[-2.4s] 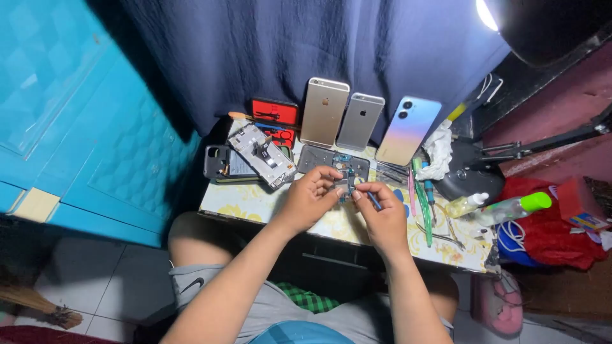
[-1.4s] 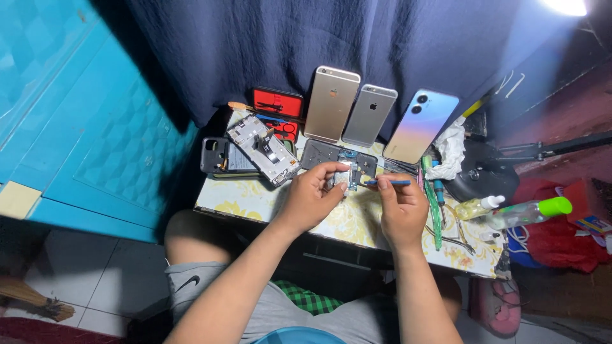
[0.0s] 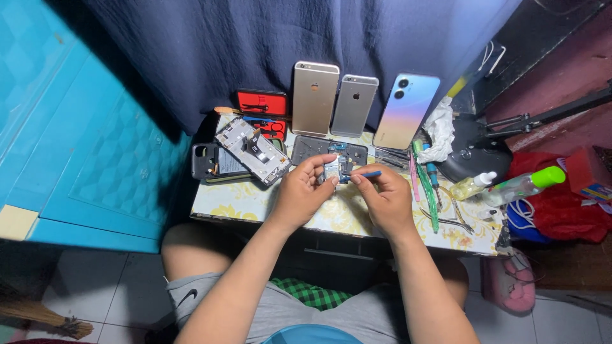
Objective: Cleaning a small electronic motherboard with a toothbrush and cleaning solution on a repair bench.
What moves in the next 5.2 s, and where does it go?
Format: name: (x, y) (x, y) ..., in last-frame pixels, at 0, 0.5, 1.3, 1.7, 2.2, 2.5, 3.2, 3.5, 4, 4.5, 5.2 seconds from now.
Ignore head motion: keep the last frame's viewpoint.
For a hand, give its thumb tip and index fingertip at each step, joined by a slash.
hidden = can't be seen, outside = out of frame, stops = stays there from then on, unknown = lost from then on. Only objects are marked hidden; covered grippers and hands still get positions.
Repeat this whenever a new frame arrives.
small phone motherboard: (336, 170) (332, 167) (330, 166) (332, 167) (330, 167) (328, 168) (329, 170) (330, 172) (331, 170) (324, 174) (322, 175)
blue plastic pry tool: (366, 175) (364, 177) (360, 178) (362, 177) (368, 171) (365, 187) (357, 192) (365, 189) (374, 179) (389, 160) (376, 145)
tiny black phone component: hidden hidden hidden hidden hidden hidden hidden (342, 177) (347, 170) (367, 159) hidden
left hand: (336, 180)/(333, 155) (332, 178)/(328, 153) (332, 177)/(328, 151) (332, 179)/(328, 150) (334, 177)/(329, 150) (331, 176)/(325, 150) (331, 173)/(327, 151) (330, 173)/(330, 154) (336, 178)/(338, 166) (329, 174)/(332, 164) (318, 171)/(329, 163)
right hand: (354, 174)/(351, 174) (354, 175)/(351, 172) (352, 178)/(349, 173) (353, 177)/(350, 174) (366, 169)/(359, 169) (348, 183)/(348, 178) (339, 185)/(340, 179) (345, 184)/(347, 177) (354, 176)/(352, 173) (368, 155)/(369, 155) (364, 149)/(369, 156)

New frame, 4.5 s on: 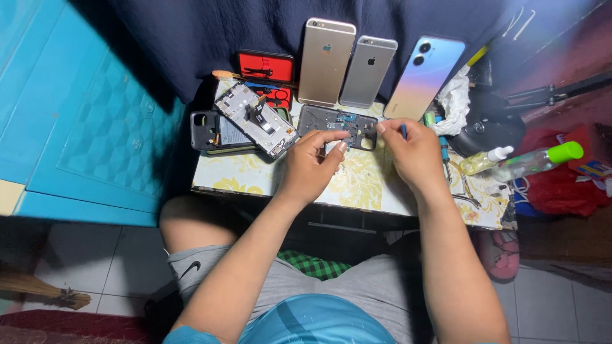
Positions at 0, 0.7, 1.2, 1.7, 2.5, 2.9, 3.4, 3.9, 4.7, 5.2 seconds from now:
small phone motherboard: (336, 144) (335, 146) (342, 142) (343, 136) (342, 137) (343, 140) (343, 144) (348, 160) (342, 170) (342, 170)
blue plastic pry tool: (403, 131) (389, 115) (393, 158) (380, 151) (379, 158) (373, 162) (397, 167) (402, 161) stops
left hand: (341, 145)/(344, 134) (330, 142)/(342, 133) (326, 146)/(329, 121) (342, 154)/(330, 115) (341, 153)/(329, 116) (343, 155)/(335, 119) (346, 152)/(341, 128) (352, 160)/(352, 149) (342, 203)/(335, 182) (344, 202)/(340, 185)
right hand: (381, 125)/(381, 126) (375, 119)/(379, 127) (420, 122)/(385, 131) (398, 144)/(391, 147) (378, 158)/(385, 157) (367, 162)/(373, 160) (393, 169)/(400, 164) (386, 172)/(390, 175) (459, 187)/(461, 190) (560, 201)/(562, 196)

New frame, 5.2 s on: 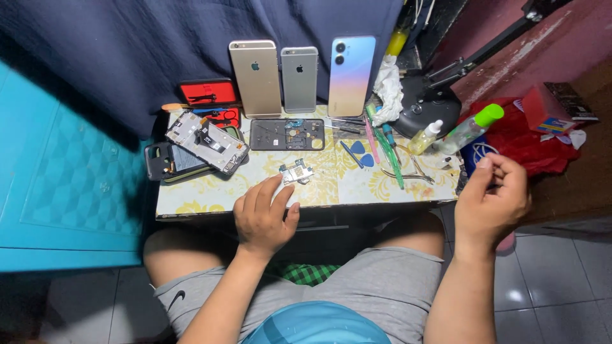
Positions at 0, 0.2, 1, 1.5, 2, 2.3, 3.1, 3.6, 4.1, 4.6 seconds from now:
small clear bottle of yellowish liquid: (420, 142) (420, 142) (423, 137) (309, 254) (312, 253) (317, 263) (319, 259) (320, 251) (315, 245) (310, 246)
white dropper cap with pipette: (433, 129) (433, 129) (436, 126) (323, 247) (328, 247) (325, 257) (336, 240) (329, 232) (330, 221) (322, 223)
left hand: (295, 202)/(292, 187) (297, 204)/(293, 187) (299, 206)/(291, 188) (324, 247)/(320, 215) (318, 242)/(302, 253) (335, 273)/(317, 273) (332, 263)/(326, 247) (333, 258)/(319, 247) (323, 253)/(317, 237) (320, 252)/(315, 230)
right hand: (490, 162)/(491, 158) (493, 166)/(488, 162) (420, 128)/(444, 130) (305, 249)/(323, 249) (309, 237)/(335, 252) (309, 269)/(328, 259) (331, 249)/(336, 215) (334, 235)/(321, 209) (332, 218)/(322, 212) (317, 226)/(319, 218)

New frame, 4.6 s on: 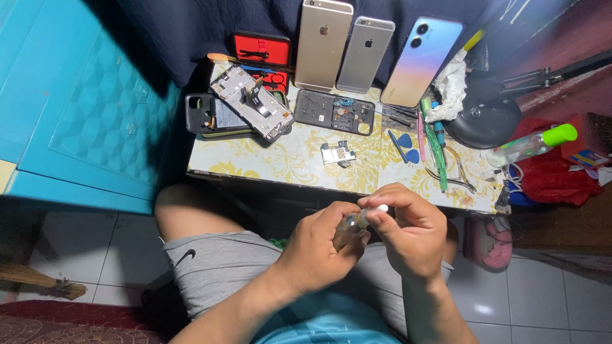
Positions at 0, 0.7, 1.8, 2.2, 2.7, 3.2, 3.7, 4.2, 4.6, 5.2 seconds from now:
small clear bottle of yellowish liquid: (348, 230) (315, 204) (286, 194) stops
white dropper cap with pipette: (375, 211) (392, 133) (358, 118) (354, 117) (341, 121) (360, 117) (361, 126) (340, 122) (335, 130) (366, 129)
left hand: (362, 239)/(360, 216) (331, 205)/(323, 195) (303, 192)/(300, 191) stops
right hand: (369, 213)/(371, 205) (389, 128)/(407, 114) (351, 111)/(364, 105) (347, 110)/(359, 105) (334, 116)/(345, 109) (352, 112)/(365, 105) (355, 122)/(367, 113) (333, 117)/(343, 110) (326, 127)/(337, 117) (361, 127)/(373, 121)

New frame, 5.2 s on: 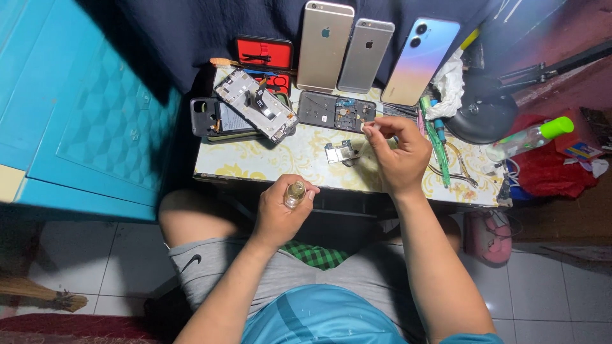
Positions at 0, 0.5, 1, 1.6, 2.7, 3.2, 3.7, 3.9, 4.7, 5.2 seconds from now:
small clear bottle of yellowish liquid: (294, 195) (296, 194) (322, 201) (342, 215) (339, 256) (336, 274) (350, 232) (339, 216) (490, 152) (474, 143)
white dropper cap with pipette: (370, 128) (363, 118) (391, 151) (364, 198) hidden hidden (375, 220) (355, 201) (506, 141) (493, 132)
left hand: (311, 191)/(309, 189) (313, 192)/(310, 189) (337, 204)/(331, 196) (355, 219)/(351, 206) (346, 267)/(336, 263) (353, 291)/(334, 282) (360, 239)/(354, 221) (352, 221)/(345, 203) (353, 233)/(354, 201) (341, 231)/(341, 203)
right hand: (365, 126)/(377, 120) (357, 111)/(367, 106) (396, 145)/(405, 131) (352, 204)/(359, 189) (355, 250)/(379, 247) (354, 283)/(370, 268) (391, 225)/(364, 215) (391, 199)/(386, 197) (486, 148)/(508, 132) (469, 138)/(487, 141)

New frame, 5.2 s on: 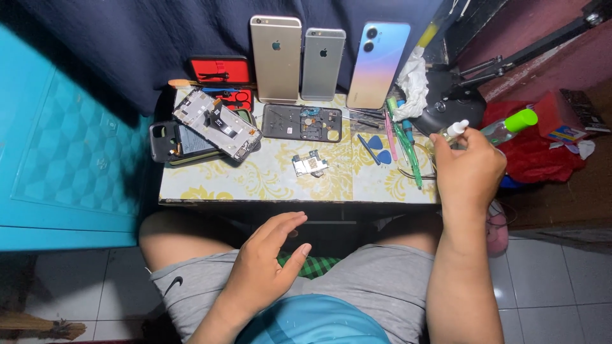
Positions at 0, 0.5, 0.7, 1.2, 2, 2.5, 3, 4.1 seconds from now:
green toothbrush: (409, 153) (409, 151) (410, 149) (369, 210) (316, 206) (292, 198) (282, 196) (263, 186)
tiny plastic bottle with black cap: (463, 166) (463, 166) (463, 166) (463, 166) (464, 168) (333, 226) (326, 227) (336, 162)
left hand: (306, 247)/(305, 218) (318, 247)/(319, 220) (325, 251)/(326, 222) (360, 239)/(361, 212) (307, 220)/(312, 243) (319, 220)/(297, 233) (316, 218)/(288, 232) (293, 203)/(275, 224)
right hand: (436, 137)/(454, 138) (410, 171)/(422, 166) (418, 168)/(425, 166) (377, 243)/(384, 240) (458, 170)/(468, 165) (333, 232)/(324, 227) (328, 235)/(331, 193) (322, 181)/(344, 139)

